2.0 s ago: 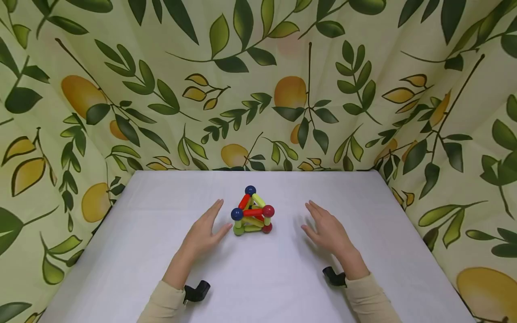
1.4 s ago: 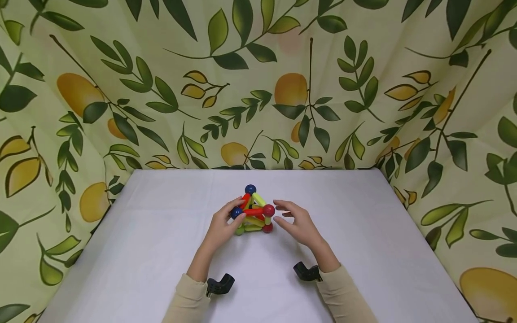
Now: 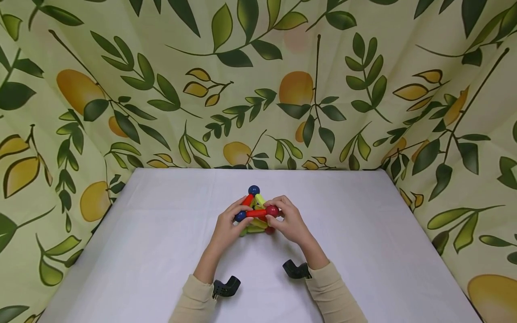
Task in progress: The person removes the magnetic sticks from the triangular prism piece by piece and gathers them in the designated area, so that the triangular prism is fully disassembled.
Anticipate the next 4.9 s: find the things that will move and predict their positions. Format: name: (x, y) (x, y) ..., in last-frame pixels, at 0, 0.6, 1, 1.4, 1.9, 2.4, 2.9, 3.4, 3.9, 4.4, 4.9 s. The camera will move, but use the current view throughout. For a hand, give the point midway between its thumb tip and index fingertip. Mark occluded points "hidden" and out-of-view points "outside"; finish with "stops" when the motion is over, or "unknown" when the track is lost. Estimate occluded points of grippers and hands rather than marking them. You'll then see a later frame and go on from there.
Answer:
red magnetic ball: (272, 211) (274, 210) (296, 197) (306, 199) (300, 203) stops
right hand: (267, 213) (269, 212) (295, 196) (306, 199) (301, 202) (302, 202) (305, 197) (289, 199) (267, 210) (262, 213) (260, 215)

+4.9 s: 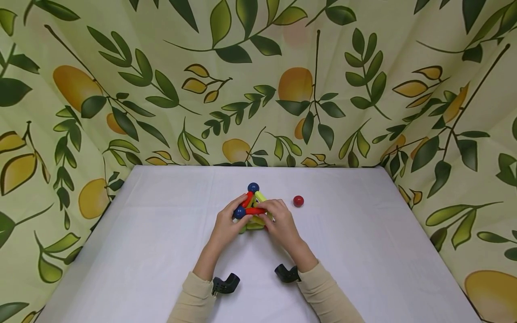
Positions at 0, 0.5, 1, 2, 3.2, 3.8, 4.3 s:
short red magnetic stick: (256, 211) (256, 212) (255, 211) (270, 202) (317, 202) (319, 206) (318, 207)
right hand: (259, 212) (259, 214) (261, 212) (277, 203) (326, 202) stops

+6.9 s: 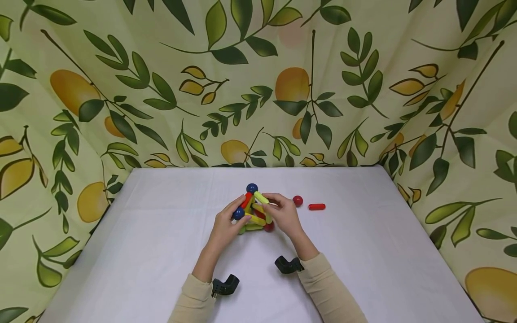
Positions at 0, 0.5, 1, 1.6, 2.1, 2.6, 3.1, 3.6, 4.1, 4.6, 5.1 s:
short lime green magnetic stick: (262, 198) (272, 200) (307, 209) (318, 214) stops
right hand: (264, 201) (278, 203) (313, 210) (327, 215) (330, 215) (332, 212) (325, 206) (301, 213) (274, 215) (269, 216) (273, 216)

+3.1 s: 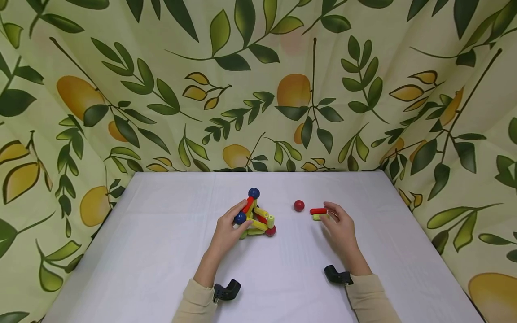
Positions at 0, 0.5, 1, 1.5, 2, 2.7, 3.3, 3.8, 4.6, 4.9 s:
short lime green magnetic stick: (271, 221) (271, 221) (271, 221) (270, 220) (274, 221) (282, 219) (316, 219) (322, 221) stops
right hand: (326, 211) (302, 217) (276, 219) (271, 220) (275, 220) (287, 218) (322, 219) (330, 221) (335, 221) (334, 217)

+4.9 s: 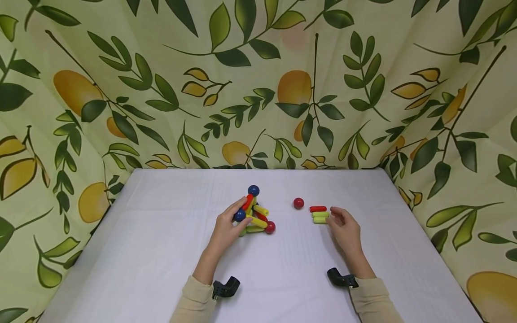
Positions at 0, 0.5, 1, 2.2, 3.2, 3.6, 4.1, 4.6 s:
long yellow magnetic stick: (262, 210) (262, 210) (262, 210) (265, 208) (293, 202) (329, 201) (352, 209) (352, 212)
right hand: (333, 215) (303, 214) (271, 213) (270, 211) (303, 202) (343, 200) (367, 208) (369, 210)

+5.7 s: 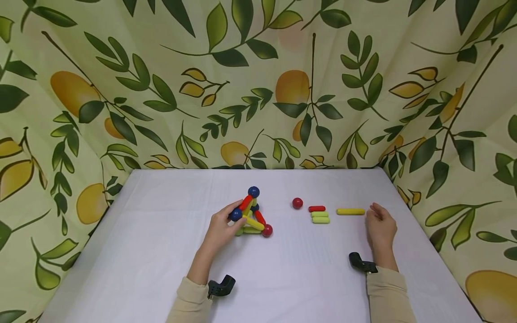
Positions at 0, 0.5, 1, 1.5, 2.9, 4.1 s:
magnetic stick-and-ball prism: (251, 216) (253, 222) (256, 229) stops
blue magnetic ball: (253, 192) (264, 200) (272, 211) (272, 215) (279, 207) (280, 205)
right hand: (378, 207) (330, 198) (274, 213) (267, 217) (278, 207) (281, 205)

